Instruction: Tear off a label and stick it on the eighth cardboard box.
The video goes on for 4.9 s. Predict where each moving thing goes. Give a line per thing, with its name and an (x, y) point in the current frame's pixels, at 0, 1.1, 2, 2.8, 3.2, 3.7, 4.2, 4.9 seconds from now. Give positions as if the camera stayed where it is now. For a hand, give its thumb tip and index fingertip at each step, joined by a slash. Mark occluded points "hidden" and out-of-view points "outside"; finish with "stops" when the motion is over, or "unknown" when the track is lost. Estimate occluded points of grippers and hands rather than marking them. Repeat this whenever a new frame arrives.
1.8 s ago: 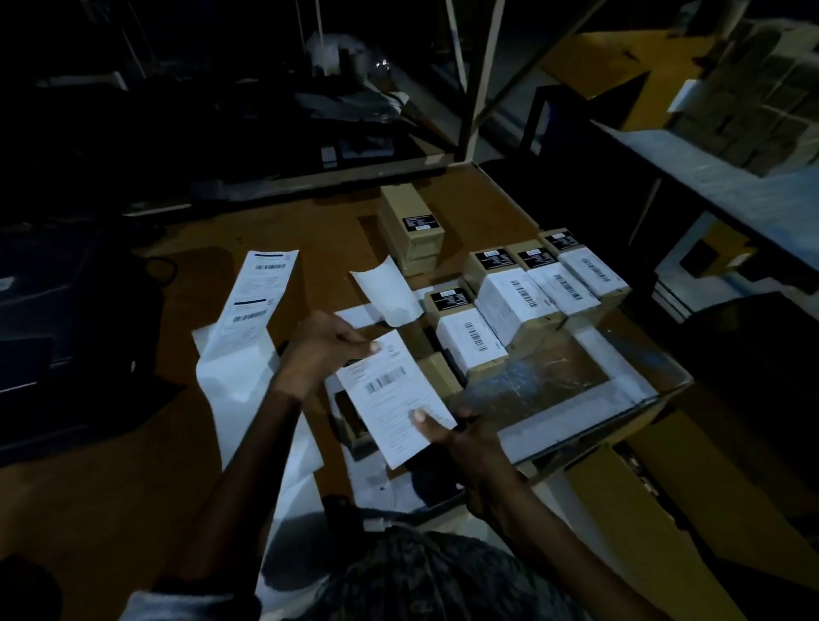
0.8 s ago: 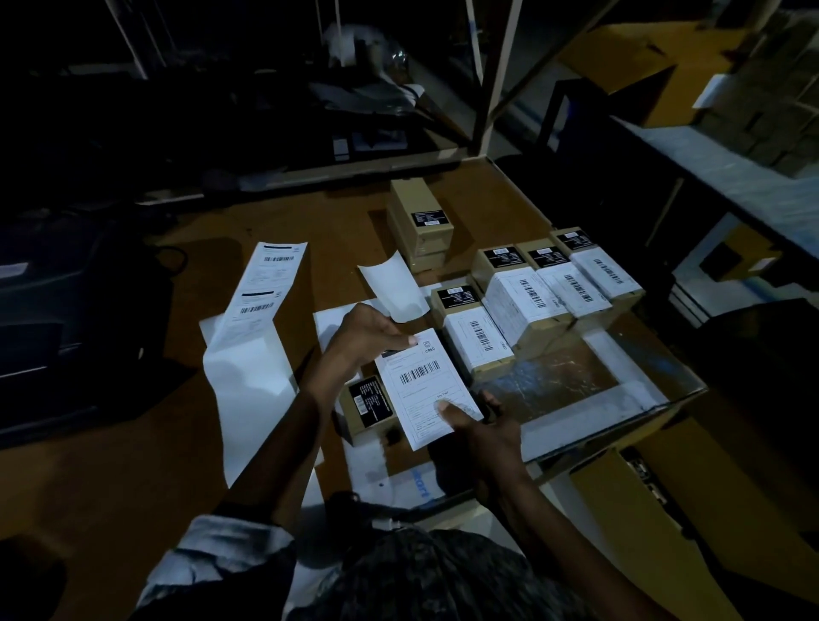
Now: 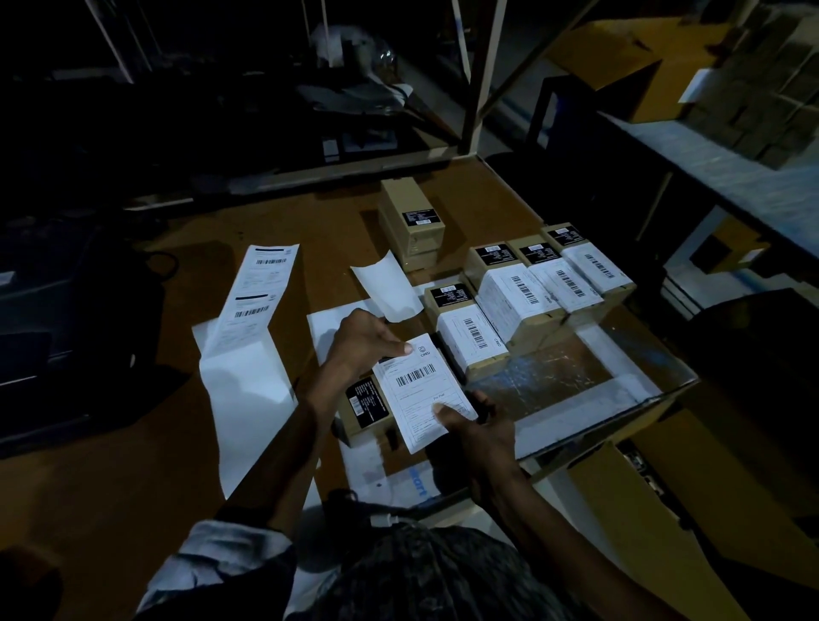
white shipping label: (424, 393) (420, 392) (409, 382) (416, 391) (418, 391) (428, 402) stops
left hand: (412, 350)/(403, 348) (405, 361)/(360, 317) (384, 368)/(337, 329) (383, 372)/(348, 340) (383, 369)/(369, 343) (404, 361)/(398, 356) (402, 361)/(391, 359) (402, 362)/(378, 373)
right hand: (436, 412)/(452, 396) (433, 409)/(450, 406) (389, 403)/(392, 357) (429, 399)/(437, 361) (442, 384)/(458, 357) (419, 358)/(406, 355) (417, 355)/(411, 349) (411, 358)/(421, 353)

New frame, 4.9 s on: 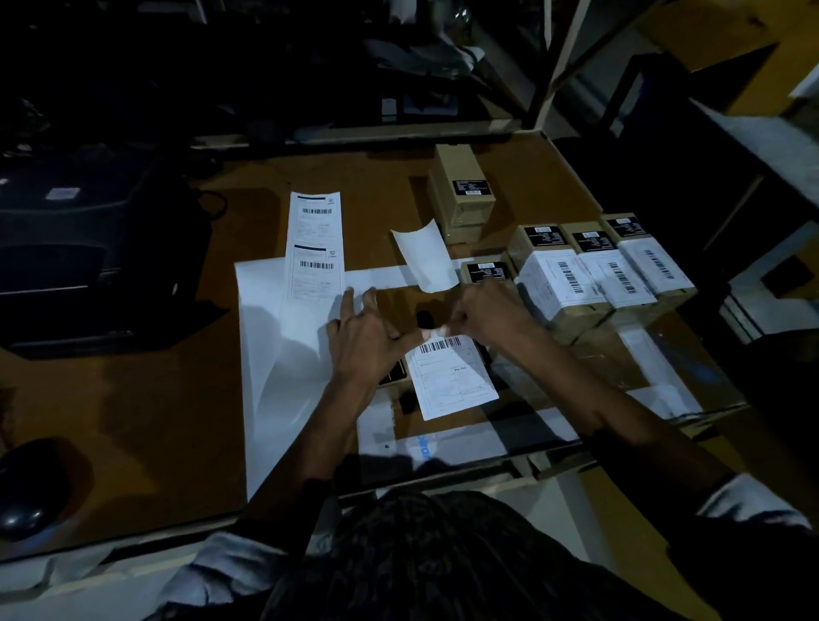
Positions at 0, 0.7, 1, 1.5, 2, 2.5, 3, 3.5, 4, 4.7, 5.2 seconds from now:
white shipping label: (449, 374) (453, 378) (452, 380) (450, 366) (443, 330) (425, 315) (428, 312) (421, 310) (420, 311) (448, 350) (498, 322)
small cardboard box with black sticker: (431, 361) (439, 359) (442, 363) (441, 364) (430, 332) (412, 320) (412, 318) (405, 317) (406, 318) (433, 348) (487, 311)
left hand: (428, 331)/(403, 339) (439, 361)/(430, 336) (439, 377)/(423, 333) (440, 385)/(423, 333) (426, 319)/(403, 313) (435, 332)/(411, 301) (424, 333)/(412, 304) (419, 336)/(372, 295) (421, 339)/(380, 302) (421, 375)/(403, 319) (449, 329)/(432, 257)
right hand: (438, 330)/(449, 327) (444, 365)/(441, 330) (458, 378)/(449, 324) (460, 377)/(446, 323) (455, 328)/(446, 313) (441, 334)/(444, 290) (426, 349)/(429, 311) (439, 309)/(451, 281) (431, 326)/(451, 287) (475, 320)/(530, 277) (490, 359)/(527, 336)

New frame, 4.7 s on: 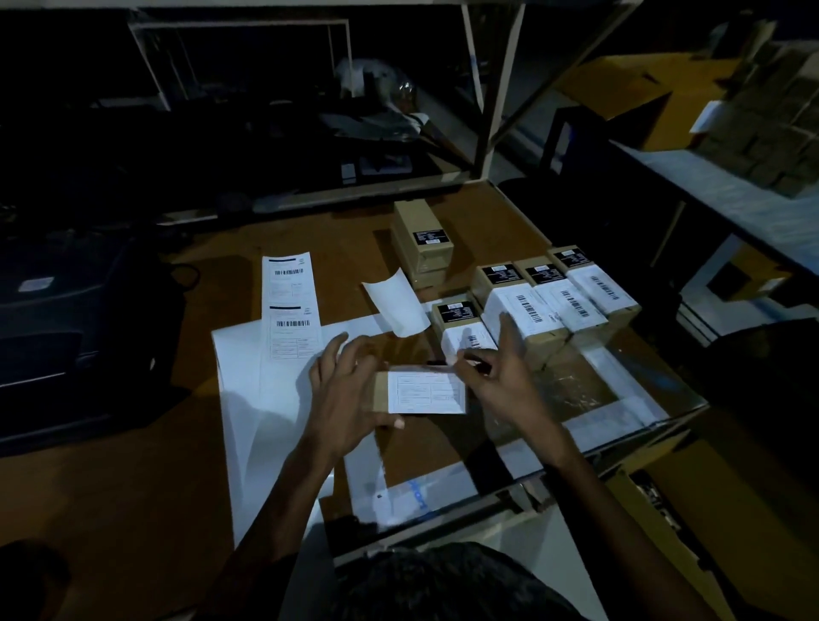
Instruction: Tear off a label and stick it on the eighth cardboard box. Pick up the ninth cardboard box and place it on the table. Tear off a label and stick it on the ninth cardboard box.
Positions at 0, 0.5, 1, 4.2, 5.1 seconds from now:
white shipping label: (426, 391) (463, 359) (487, 335) (482, 329) (482, 329)
small cardboard box with black sticker: (412, 391) (451, 350) (481, 327) stops
small cardboard box with black sticker: (422, 233) (422, 233) (422, 233) (392, 386) (415, 410)
left hand: (405, 418)/(382, 366) (426, 370)/(401, 305) (456, 337)/(456, 320) (321, 412)/(326, 395) (345, 405)/(358, 425)
right hand: (448, 359)/(492, 313) (467, 394)/(497, 368) (475, 379)/(517, 351) (445, 386)/(441, 372) (453, 399)/(442, 387)

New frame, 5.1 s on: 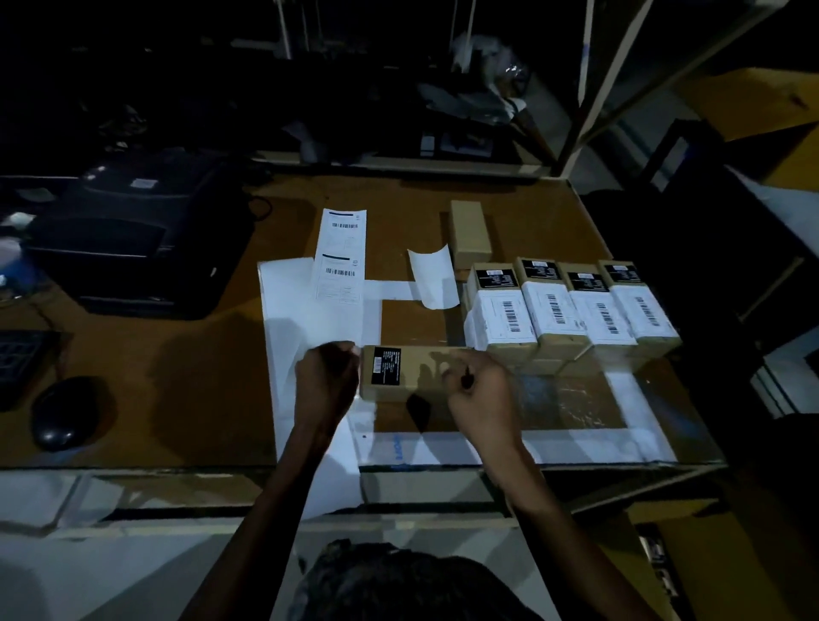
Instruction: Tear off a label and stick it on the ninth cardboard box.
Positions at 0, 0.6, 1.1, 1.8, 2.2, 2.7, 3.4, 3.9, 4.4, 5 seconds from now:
white shipping label: (338, 279) (338, 279) (318, 278) (330, 265) (339, 271) (328, 275) (335, 284) (331, 284) (332, 281) (320, 240)
long strip of label backing paper: (333, 329) (331, 335) (323, 337) (317, 316) (318, 332) (316, 335) (318, 339) (322, 339) (322, 334) (321, 317)
left hand: (354, 347)/(360, 367) (322, 329)/(316, 321) (309, 339)/(305, 324) (300, 270)/(298, 263) (328, 282)/(331, 274) (322, 292)/(321, 287) (325, 308)/(326, 297) (334, 306)/(332, 301) (323, 289)/(321, 287) (263, 209)/(264, 220)
right hand: (450, 370)/(444, 357) (353, 297)/(365, 287) (322, 304)/(343, 304) (327, 284)/(330, 275) (327, 297)/(321, 285) (316, 304)/(317, 289) (318, 317)/(321, 315) (322, 321)/(324, 310) (330, 321)/(336, 296) (342, 328)/(335, 280)

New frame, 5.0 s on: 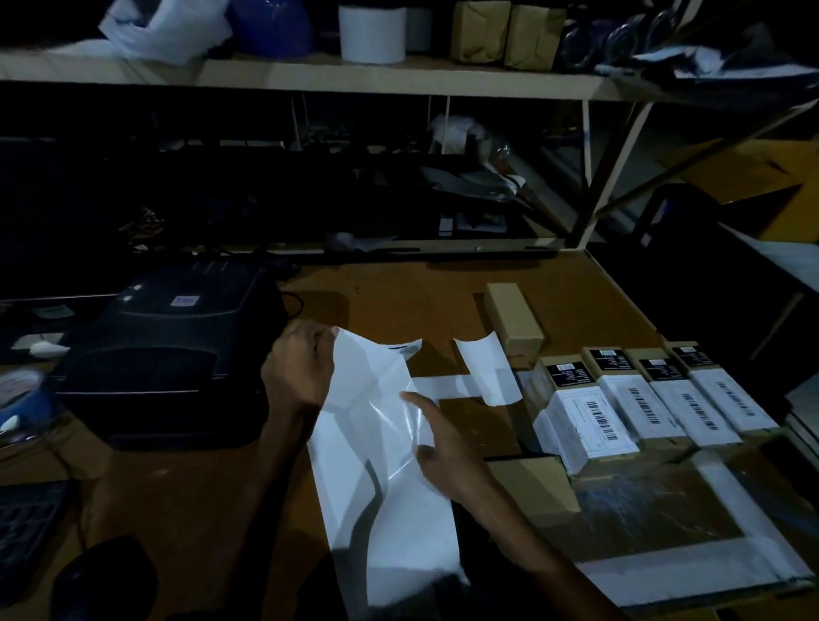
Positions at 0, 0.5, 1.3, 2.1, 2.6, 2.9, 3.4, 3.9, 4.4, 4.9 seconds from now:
white shipping label: (379, 348) (309, 271) (420, 370) (456, 465) (538, 497) (543, 506) (558, 497) (531, 483) (530, 491) (529, 494)
long strip of label backing paper: (397, 442) (395, 432) (413, 451) stops
left hand: (327, 327)/(325, 336) (271, 255)/(268, 267) (415, 429)/(409, 420) (449, 405)/(449, 404) (527, 427)/(520, 425) (528, 437)/(524, 437) (525, 448)/(525, 447) (498, 431)/(493, 432) (505, 443)/(490, 448) (508, 445)/(486, 451)
right hand: (416, 448)/(403, 394) (414, 436)/(415, 395) (436, 395)/(430, 378) (473, 487)/(471, 471) (546, 529)/(535, 521) (547, 544)/(555, 515) (561, 523)/(565, 527) (540, 510)/(540, 508) stops

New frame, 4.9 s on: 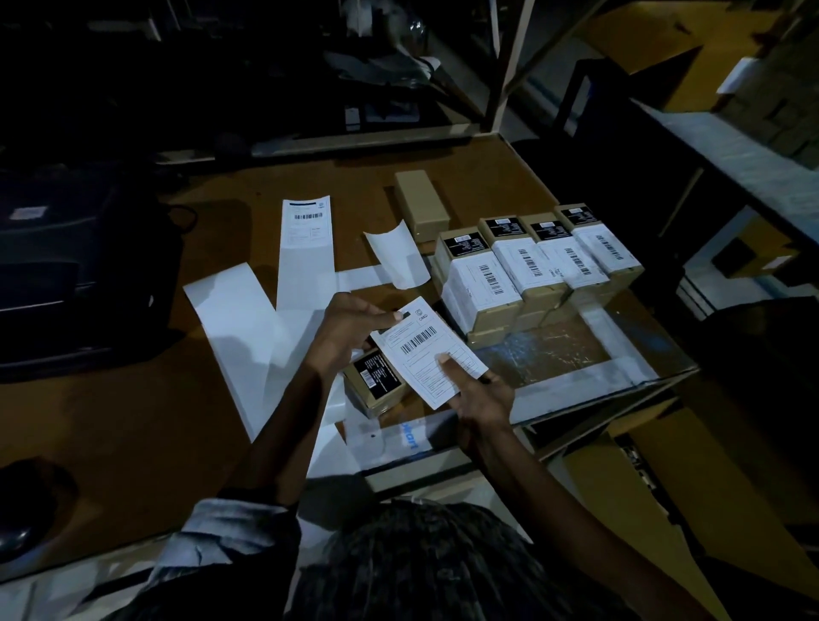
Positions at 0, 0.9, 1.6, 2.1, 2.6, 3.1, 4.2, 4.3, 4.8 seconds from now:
white shipping label: (429, 352) (428, 355) (428, 356) (425, 357) (413, 345) (418, 354) stops
left hand: (406, 313)/(391, 324) (407, 320)/(389, 326) (412, 329)/(395, 330) (392, 340)/(359, 313) (377, 343)/(353, 318) (380, 331)/(364, 309) (375, 335)/(365, 321) stops
right hand: (436, 365)/(443, 364) (437, 366)/(443, 365) (436, 367)/(443, 367) (470, 349)/(483, 342) (411, 352)/(414, 316) (400, 367)/(420, 325) (429, 370)/(457, 344) (408, 370)/(438, 341) (383, 386)/(398, 350)

